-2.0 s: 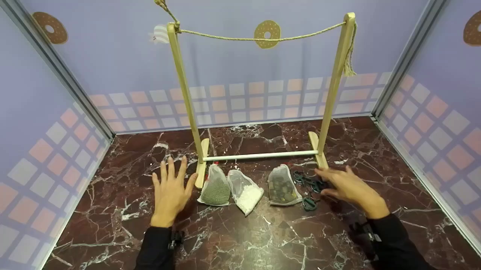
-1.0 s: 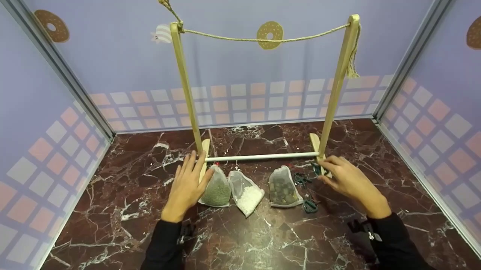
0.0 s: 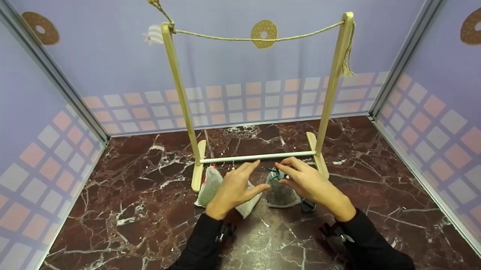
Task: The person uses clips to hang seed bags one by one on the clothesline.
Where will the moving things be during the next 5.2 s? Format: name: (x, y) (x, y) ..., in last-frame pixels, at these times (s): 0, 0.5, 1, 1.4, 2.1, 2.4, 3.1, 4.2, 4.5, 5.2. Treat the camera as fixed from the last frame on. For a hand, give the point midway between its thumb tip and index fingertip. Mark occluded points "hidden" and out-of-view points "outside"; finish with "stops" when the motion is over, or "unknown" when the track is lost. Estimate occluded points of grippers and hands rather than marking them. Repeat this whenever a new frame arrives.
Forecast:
mesh bag of large dark seeds: (282, 192) (282, 192) (282, 192) (282, 192) (282, 192) (282, 192) (280, 189) (291, 179) (289, 178) (299, 151)
dark green plastic clip: (275, 175) (274, 177) (273, 176) (272, 173) (261, 167) (260, 167) (260, 170) (258, 169) (258, 169) (259, 145)
left hand: (262, 170) (266, 174) (266, 175) (263, 171) (252, 167) (251, 167) (251, 170) (250, 169) (250, 168) (248, 145)
right hand: (274, 170) (274, 173) (272, 174) (275, 168) (283, 167) (283, 175) (283, 181) (294, 169) (291, 167) (303, 142)

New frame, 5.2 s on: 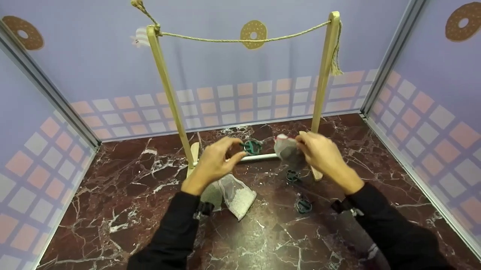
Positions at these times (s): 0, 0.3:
mesh bag of large dark seeds: (290, 152) (296, 132)
dark green plastic clip: (251, 147) (256, 130)
left hand: (241, 147) (245, 129)
right hand: (295, 142) (302, 119)

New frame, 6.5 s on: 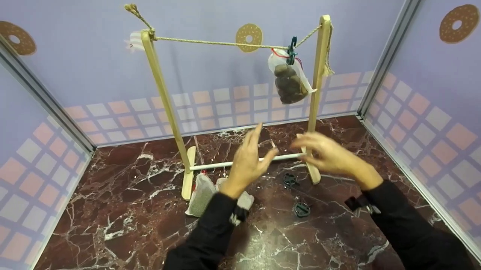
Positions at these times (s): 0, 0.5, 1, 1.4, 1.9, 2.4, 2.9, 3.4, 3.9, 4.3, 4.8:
dark green plastic clip: (301, 209) (301, 209) (301, 209) (297, 206) (293, 205) (292, 206) (288, 204) (285, 197) (283, 194) (281, 188) (275, 176)
left hand: (266, 134) (277, 173) (286, 192) (289, 206) (286, 204) (285, 203) (284, 202) (283, 194) (282, 191) (279, 186) (273, 174)
right hand: (294, 150) (300, 190) (299, 202) (299, 201) (294, 201) (296, 203) (293, 200) (290, 194) (288, 193) (284, 184) (280, 172)

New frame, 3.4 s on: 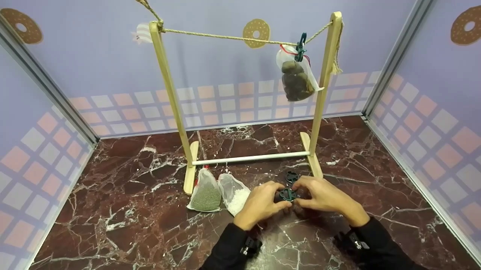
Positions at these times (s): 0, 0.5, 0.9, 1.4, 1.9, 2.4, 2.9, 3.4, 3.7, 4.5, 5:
dark green plastic clip: (287, 195) (286, 191) (283, 186) (278, 173) (270, 169) (269, 170) (270, 170) (275, 165) (277, 163) stops
left hand: (285, 192) (284, 189) (281, 183) (276, 172) (268, 168) (267, 169) (268, 169) (256, 161) (234, 157) (225, 176) (225, 177)
right hand: (292, 192) (290, 190) (287, 182) (283, 170) (277, 165) (277, 164) (276, 167) (280, 164) (283, 161) (285, 161) (287, 164)

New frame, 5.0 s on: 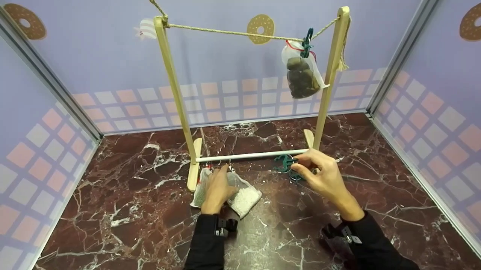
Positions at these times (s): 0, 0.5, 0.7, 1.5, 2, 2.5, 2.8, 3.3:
mesh bag of white seeds: (243, 194) (244, 192) (245, 190) (241, 177) (238, 175) (242, 172) (243, 158) (249, 126)
dark green plastic clip: (285, 163) (286, 163) (286, 163) (286, 162) (286, 162) (286, 156) (287, 139) (291, 91)
left hand: (229, 174) (229, 168) (229, 166) (231, 158) (227, 158) (234, 152) (239, 138) (247, 101)
right hand: (291, 161) (292, 161) (291, 161) (292, 160) (292, 160) (292, 154) (293, 138) (298, 92)

